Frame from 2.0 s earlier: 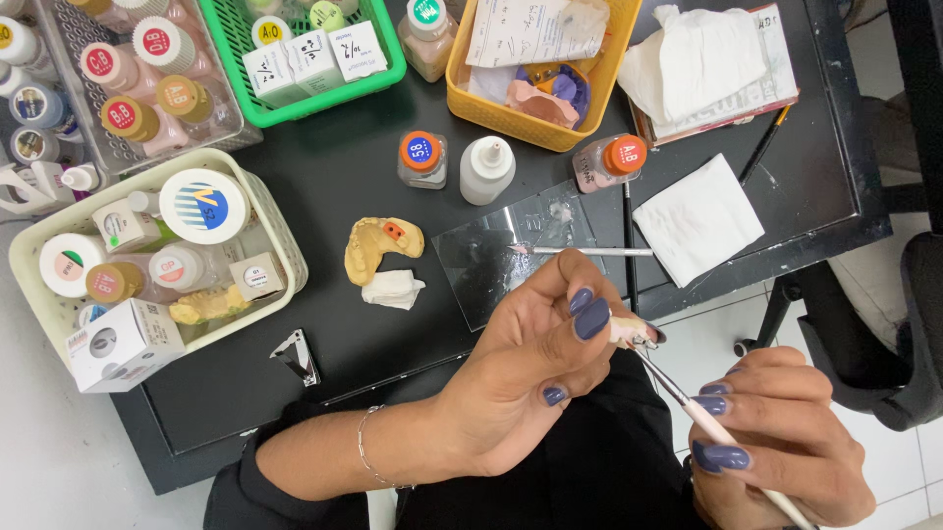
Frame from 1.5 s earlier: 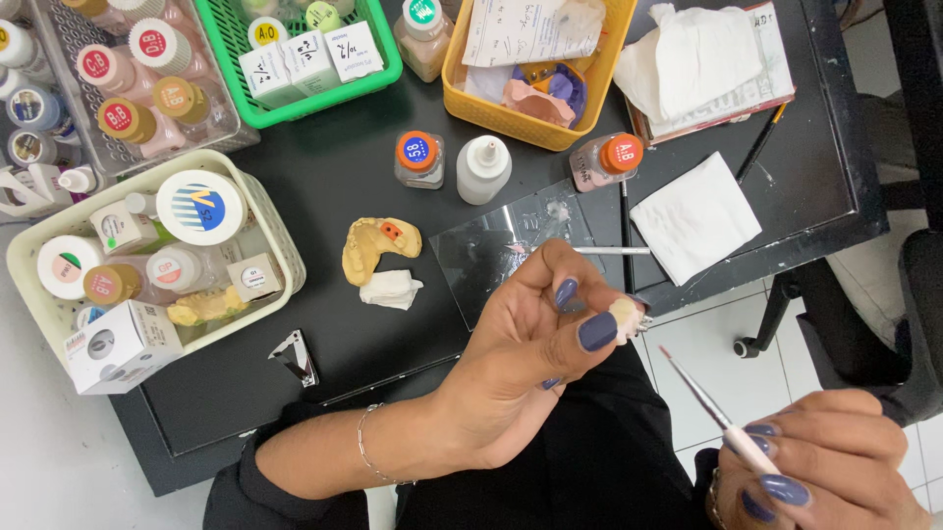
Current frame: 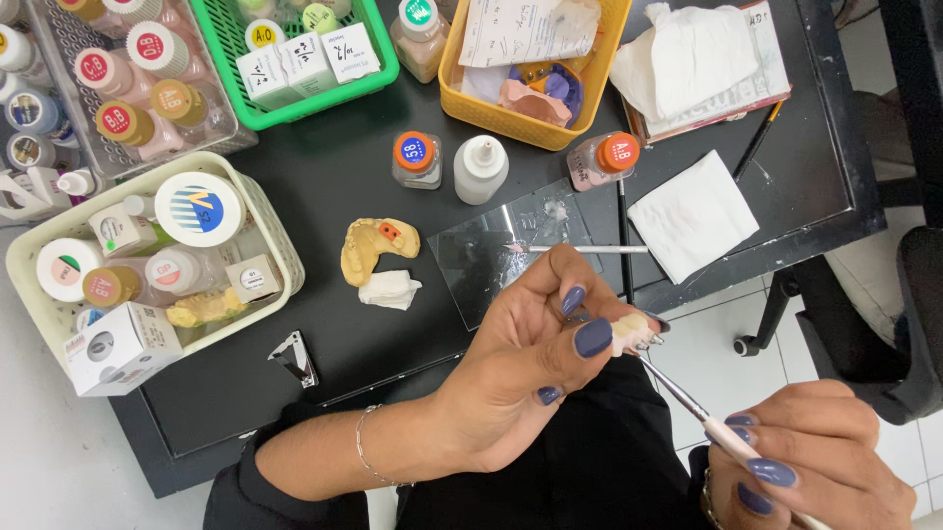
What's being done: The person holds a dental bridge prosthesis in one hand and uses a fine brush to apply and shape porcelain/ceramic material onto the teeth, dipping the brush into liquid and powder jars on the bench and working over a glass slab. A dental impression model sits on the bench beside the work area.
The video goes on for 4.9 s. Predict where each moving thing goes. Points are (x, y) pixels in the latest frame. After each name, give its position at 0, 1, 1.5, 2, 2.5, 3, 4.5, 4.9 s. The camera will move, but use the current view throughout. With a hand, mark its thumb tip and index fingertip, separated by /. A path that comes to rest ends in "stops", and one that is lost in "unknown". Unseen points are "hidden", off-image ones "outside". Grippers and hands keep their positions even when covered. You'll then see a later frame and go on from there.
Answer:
fine brush with pale pink handle: (757, 465) (774, 472) (776, 459) (778, 463) (766, 462) (766, 476) (767, 469) (765, 478)
left hand: (598, 336)/(566, 309) (594, 328)/(572, 309) (596, 324)/(583, 309) (598, 324)/(581, 309) (595, 334)/(571, 312) (604, 346)/(572, 303) (595, 315)/(575, 305) (596, 312)/(573, 307)
right hand: (727, 470)/(753, 463) (763, 490)/(778, 474) (766, 460)/(788, 450) (754, 469)/(776, 456) (746, 468)/(762, 462) (757, 480)/(774, 473) (758, 470)/(744, 444) (763, 487)/(771, 464)

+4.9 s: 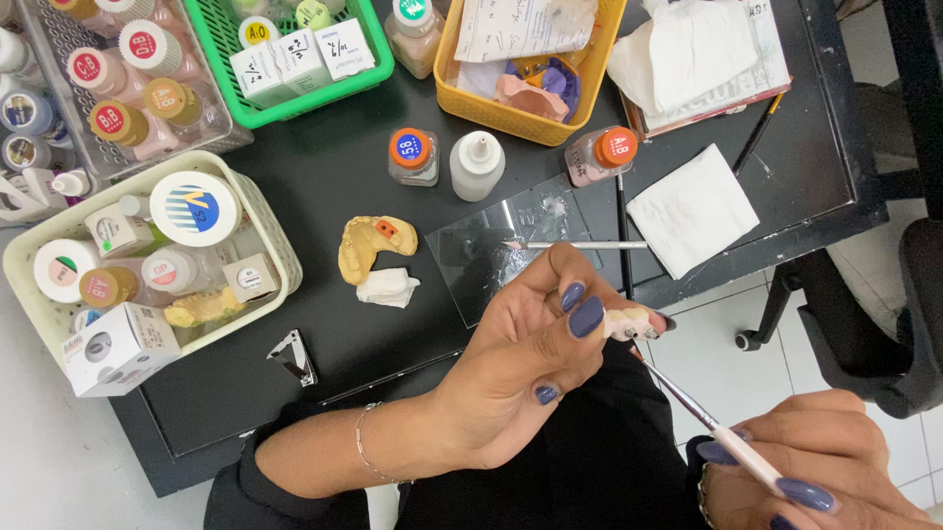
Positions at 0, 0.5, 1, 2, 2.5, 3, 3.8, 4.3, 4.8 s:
small ceramic dental bridge: (628, 322) (628, 323) (629, 327) (529, 260) (476, 239) (453, 234) (509, 250) (509, 256) (507, 269)
fine brush with pale pink handle: (766, 473) (768, 465) (760, 463) (725, 298) (711, 315) (639, 288) (604, 282) (599, 293) (692, 307)
left hand: (594, 309)/(572, 303) (592, 313)/(572, 302) (597, 319)/(579, 301) (503, 256)/(511, 253) (450, 234)/(464, 243) (429, 230)/(449, 241) (487, 237)/(499, 230) (488, 247)/(506, 234) (488, 257)/(504, 249)
right hand: (764, 482)/(772, 458) (751, 481)/(759, 461) (762, 477)/(769, 457) (701, 269)/(706, 280) (676, 290)/(692, 288) (615, 276)/(618, 271) (600, 287)/(603, 274) (599, 303)/(597, 286) (677, 290)/(680, 273)

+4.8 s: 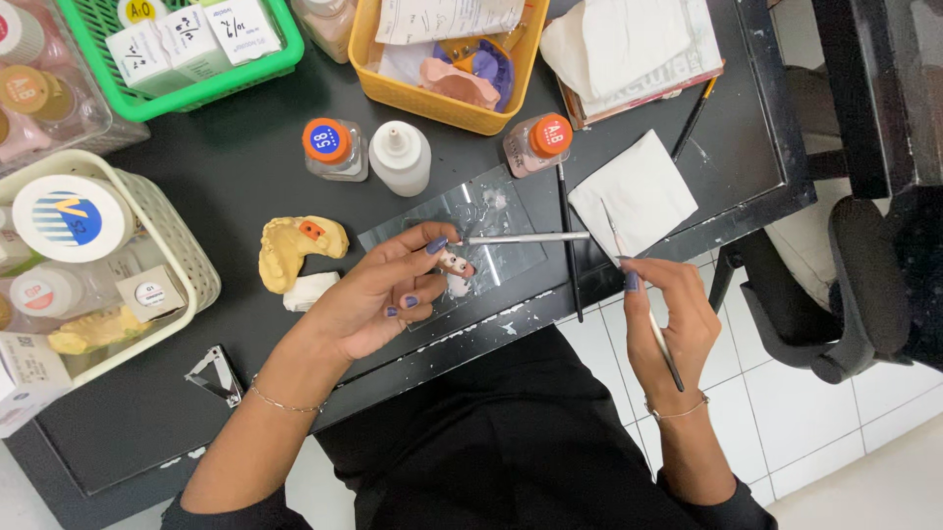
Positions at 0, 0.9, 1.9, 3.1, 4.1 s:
small ceramic dental bridge: (455, 264) (504, 308) (537, 324) (565, 372) (357, 306)
fine brush with pale pink handle: (639, 293) (633, 294) (684, 448) (704, 465) (608, 297)
left hand: (434, 252)/(452, 243) (471, 306)/(489, 296) (501, 327)/(543, 326) (520, 364)/(553, 387) (336, 320)/(366, 298)
right hand: (625, 277)/(627, 260) (618, 287)/(614, 267) (672, 446)/(645, 395) (626, 458)/(672, 425) (541, 278)/(534, 275)

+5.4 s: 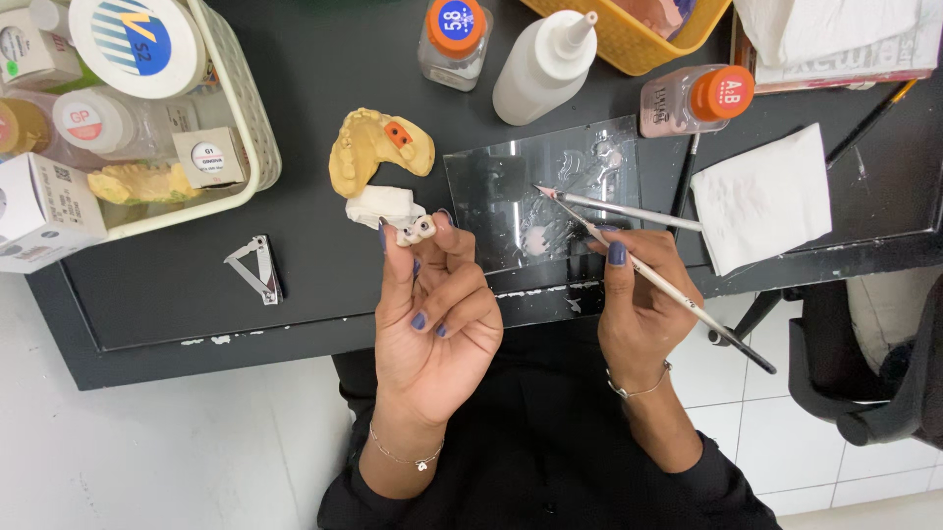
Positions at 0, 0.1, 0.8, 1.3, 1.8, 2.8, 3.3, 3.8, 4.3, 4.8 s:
small ceramic dental bridge: (415, 230) (418, 230) (432, 234) (418, 227) (397, 224) (438, 228) (444, 227) stops
fine brush with pale pink handle: (660, 283) (667, 278) (811, 314) (824, 281) (716, 226) (789, 276) (783, 313) (682, 288) (683, 275) (678, 266)
left hand: (390, 238)/(427, 227) (392, 238)/(428, 227) (403, 238)/(443, 231) (393, 234)/(426, 227) (372, 232)/(407, 221) (413, 230)/(446, 227) stops
right hand: (616, 245)/(609, 234) (620, 242)/(614, 229) (753, 271)/(745, 275) (803, 232)/(784, 236) (660, 191)/(669, 199) (753, 243)/(767, 241) (731, 278)/(751, 264) (663, 270)/(659, 258) (661, 256)/(655, 244) (662, 252)/(656, 240)

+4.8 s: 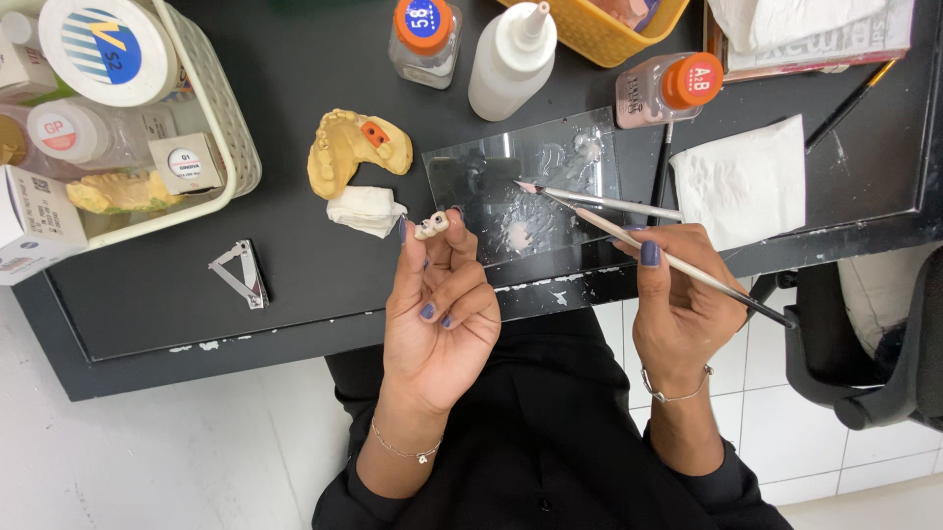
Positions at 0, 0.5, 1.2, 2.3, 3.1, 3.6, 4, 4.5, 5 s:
small ceramic dental bridge: (432, 225) (433, 224) (536, 272) (563, 304) stops
fine brush with pale pink handle: (665, 256) (668, 238) (725, 411) (698, 435) (696, 435) (705, 444) (704, 444) (691, 443) (690, 438)
left hand: (404, 229)/(437, 224) (405, 230)/(439, 225) (495, 274)/(538, 273) (520, 307)/(547, 318) (521, 304)/(543, 327) stops
right hand: (648, 243)/(641, 231) (656, 229)/(649, 216) (759, 432)/(752, 398) (708, 443)/(717, 435) (693, 442)/(711, 437) (707, 448)/(724, 443) (706, 449)/(725, 447) (684, 443)/(703, 446) (686, 448)/(710, 449)

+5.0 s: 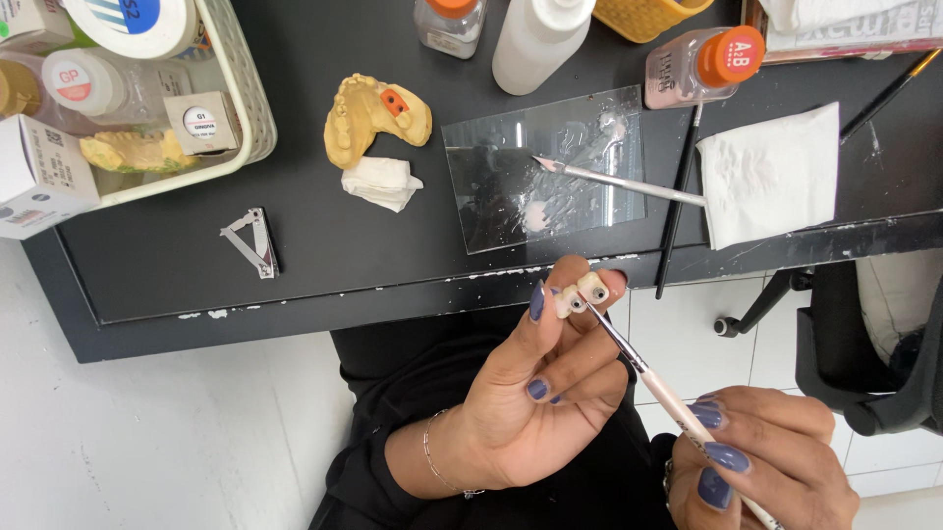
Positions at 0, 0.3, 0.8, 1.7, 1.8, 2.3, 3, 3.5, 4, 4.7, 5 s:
fine brush with pale pink handle: (698, 433) (698, 433) (706, 437) (703, 436) (701, 439) (710, 447) (710, 446) (706, 445) (719, 449) (710, 440) (716, 446)
right hand: (694, 443)/(718, 444) (691, 440)/(713, 440) (707, 446)/(726, 444) (682, 447)/(715, 444) (688, 448)/(723, 446) (696, 452)/(723, 449) (716, 454)/(727, 445) (714, 458)/(727, 449) (717, 455)/(738, 447) stops

